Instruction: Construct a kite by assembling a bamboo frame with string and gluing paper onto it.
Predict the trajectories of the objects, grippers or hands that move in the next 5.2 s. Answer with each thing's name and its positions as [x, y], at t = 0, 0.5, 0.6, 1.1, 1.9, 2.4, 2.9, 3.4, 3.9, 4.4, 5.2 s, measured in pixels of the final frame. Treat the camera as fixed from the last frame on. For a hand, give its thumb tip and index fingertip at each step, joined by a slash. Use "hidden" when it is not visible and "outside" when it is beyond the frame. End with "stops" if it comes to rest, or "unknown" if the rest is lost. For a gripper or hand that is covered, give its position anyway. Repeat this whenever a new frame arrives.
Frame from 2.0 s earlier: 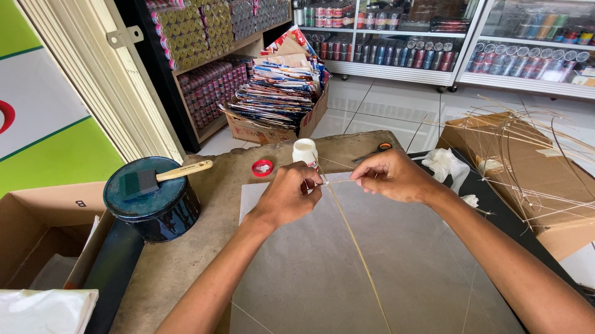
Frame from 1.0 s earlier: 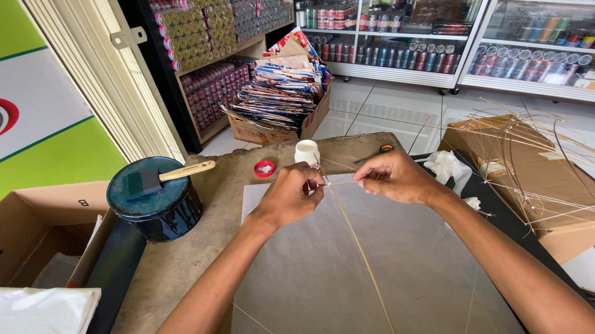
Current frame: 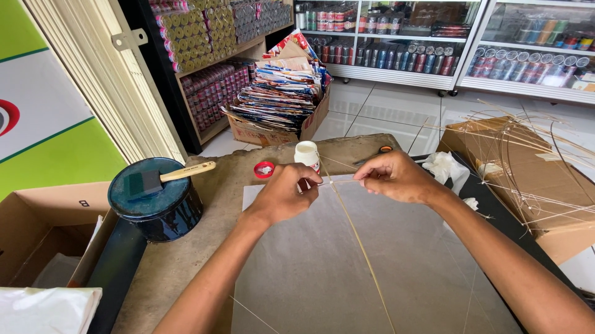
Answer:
bamboo kite frame with string: [352, 226] [357, 222] [357, 221] [354, 221] [351, 221] [348, 223] [346, 229] [345, 232] [342, 234] [341, 240] [338, 239]
left hand: [316, 190]/[321, 185] [293, 191]/[297, 178] [292, 193]/[297, 181] [286, 198]/[285, 181] [284, 197]/[284, 179] [288, 187]/[287, 178] [296, 193]/[300, 187] [308, 198]/[311, 187] [322, 188]/[315, 175] [327, 203]/[314, 170] [326, 203]/[315, 172]
right hand: [366, 185]/[354, 182] [374, 182]/[365, 176] [374, 181]/[364, 174] [377, 178]/[371, 166] [389, 176]/[382, 174] [386, 180]/[382, 177] [383, 185]/[381, 180] [381, 186]/[378, 181] [376, 189]/[373, 183] [374, 194]/[370, 188] [375, 196]/[371, 189]

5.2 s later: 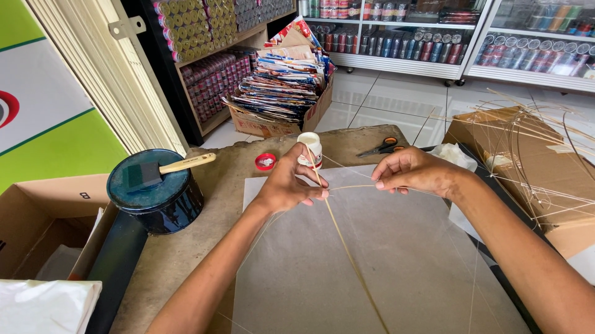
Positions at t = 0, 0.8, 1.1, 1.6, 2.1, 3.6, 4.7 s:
bamboo kite frame with string: [340, 233] [336, 232] [336, 234] [343, 233] [338, 221] [322, 225] [324, 227]
left hand: [328, 196]/[317, 164] [322, 198]/[315, 164] [322, 197]/[319, 165] [309, 165]/[317, 158] [315, 193]/[326, 180] [310, 190]/[314, 182] [308, 193]/[313, 189]
right hand: [379, 189]/[374, 182] [342, 192]/[337, 181] [345, 194]/[340, 182] [349, 189]/[345, 176] [349, 177]/[343, 164] [373, 188]/[360, 175] [373, 188]/[361, 176]

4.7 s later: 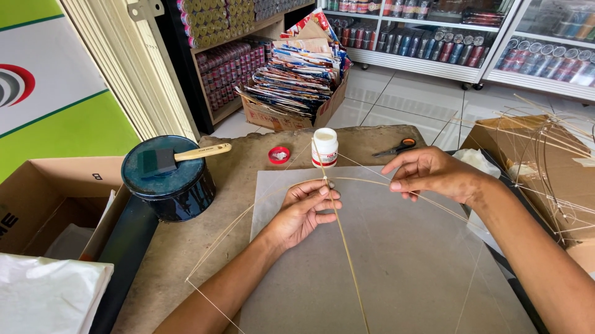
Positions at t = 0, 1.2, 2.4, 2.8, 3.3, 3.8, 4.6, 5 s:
bamboo kite frame with string: [340, 226] [343, 225] [337, 226] [332, 225] [330, 224] [330, 223] [326, 222] [323, 218]
left hand: [326, 191]/[331, 186] [326, 192]/[329, 190] [326, 192]/[330, 190] [325, 191]/[329, 186] [321, 186]/[330, 181] [319, 183]/[329, 181] [318, 182]/[327, 180] [314, 181]/[322, 178]
right hand: [393, 190]/[381, 177] [396, 190]/[384, 177] [397, 190]/[385, 175] [399, 192]/[384, 174] [398, 190]/[386, 173] [397, 188]/[387, 172] [398, 181]/[390, 171] [362, 156]/[362, 147]

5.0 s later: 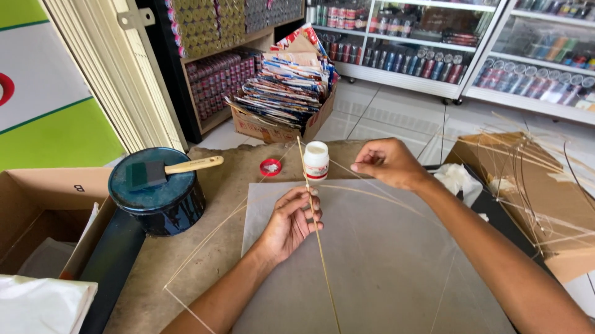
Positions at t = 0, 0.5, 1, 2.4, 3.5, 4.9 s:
left hand: [307, 195]/[316, 192] [308, 200]/[316, 195] [310, 201]/[317, 197] [314, 202]/[321, 198] [318, 205]/[326, 200] [317, 205]/[326, 199]
right hand: [354, 170]/[355, 161] [320, 165]/[319, 152] [319, 168]/[320, 155] [327, 161]/[325, 145] [325, 157]/[310, 140] [341, 178]/[316, 177]

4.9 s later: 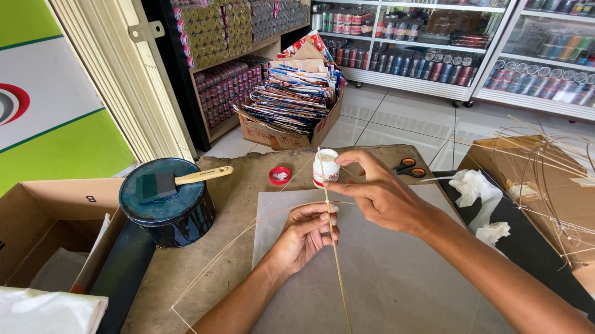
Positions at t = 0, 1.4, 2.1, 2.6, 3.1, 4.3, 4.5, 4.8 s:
bamboo kite frame with string: [335, 247] [349, 240] [348, 238] [341, 239] [333, 240] stops
left hand: [328, 215]/[338, 209] [321, 204]/[322, 193] [335, 200]/[330, 191] [332, 202]/[323, 190] [328, 203]/[316, 195] stops
right hand: [353, 188]/[327, 188] [352, 199]/[335, 177] [355, 193]/[342, 179] [350, 191]/[339, 185] [348, 194]/[335, 177] [351, 190]/[324, 171] [353, 195]/[334, 189] [355, 202]/[326, 190]

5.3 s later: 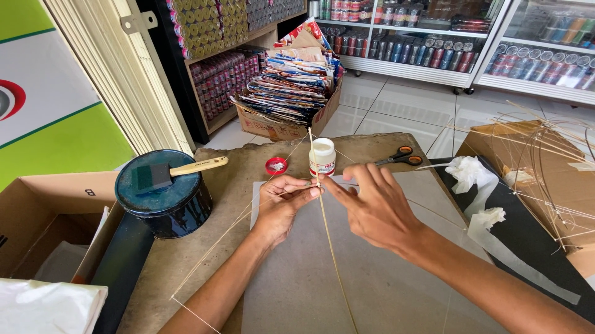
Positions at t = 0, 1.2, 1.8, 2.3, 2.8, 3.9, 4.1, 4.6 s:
bamboo kite frame with string: [328, 230] [328, 229] [327, 229] [326, 229] [324, 228] [317, 218] stops
left hand: [321, 192]/[311, 183] [320, 192]/[310, 183] [321, 192]/[310, 182] [319, 192]/[309, 183] [317, 190]/[307, 179] [309, 190]/[300, 181] stops
right hand: [353, 191]/[323, 179] [353, 197]/[322, 182] [350, 183]/[316, 164] [355, 190]/[315, 176] [374, 148]/[352, 136] [327, 161]/[326, 150] [327, 162]/[325, 148] [344, 159]/[339, 146]

